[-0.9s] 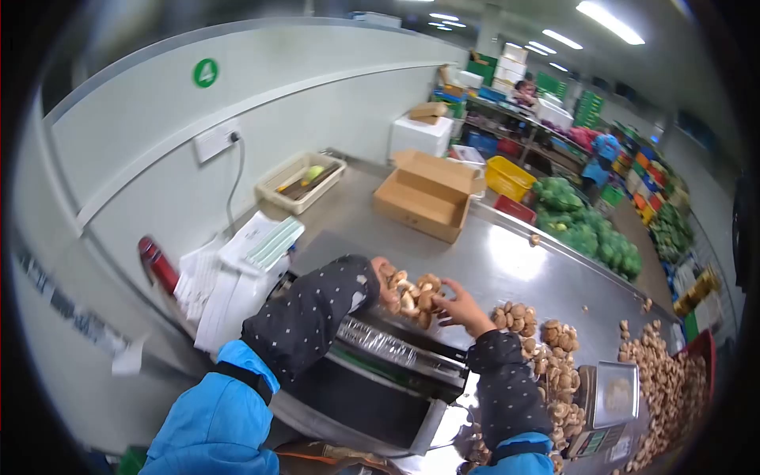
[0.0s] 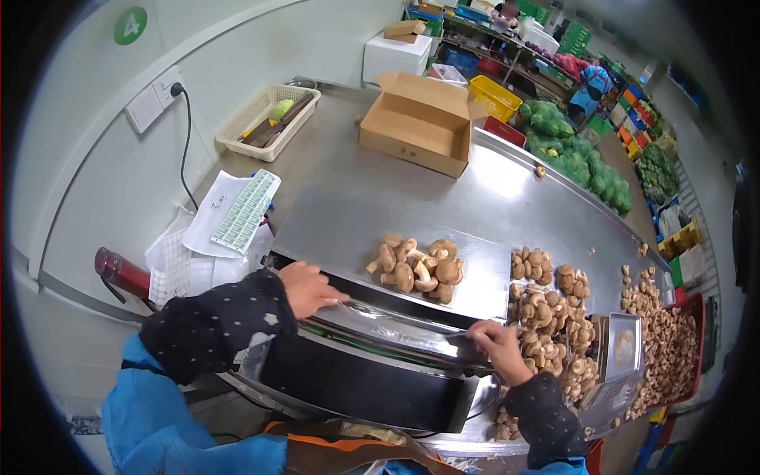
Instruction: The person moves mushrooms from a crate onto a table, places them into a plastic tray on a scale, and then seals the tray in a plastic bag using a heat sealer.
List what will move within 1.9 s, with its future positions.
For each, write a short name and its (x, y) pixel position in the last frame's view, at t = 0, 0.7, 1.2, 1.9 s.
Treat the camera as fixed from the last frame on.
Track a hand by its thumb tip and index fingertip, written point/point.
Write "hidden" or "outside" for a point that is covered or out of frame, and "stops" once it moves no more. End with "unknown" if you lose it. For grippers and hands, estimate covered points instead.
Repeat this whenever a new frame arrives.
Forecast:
clear plastic tray of mushrooms: (416, 267) (416, 267) (410, 309) (383, 397)
clear plastic wrap film: (401, 329) (420, 268) (411, 309) (387, 386)
left hand: (332, 304)/(347, 296) (396, 232)/(401, 226) (386, 254)/(387, 284) (331, 355)/(329, 369)
right hand: (474, 338)/(469, 339) (460, 248)/(459, 245) (452, 296)/(449, 305) (440, 385)/(438, 392)

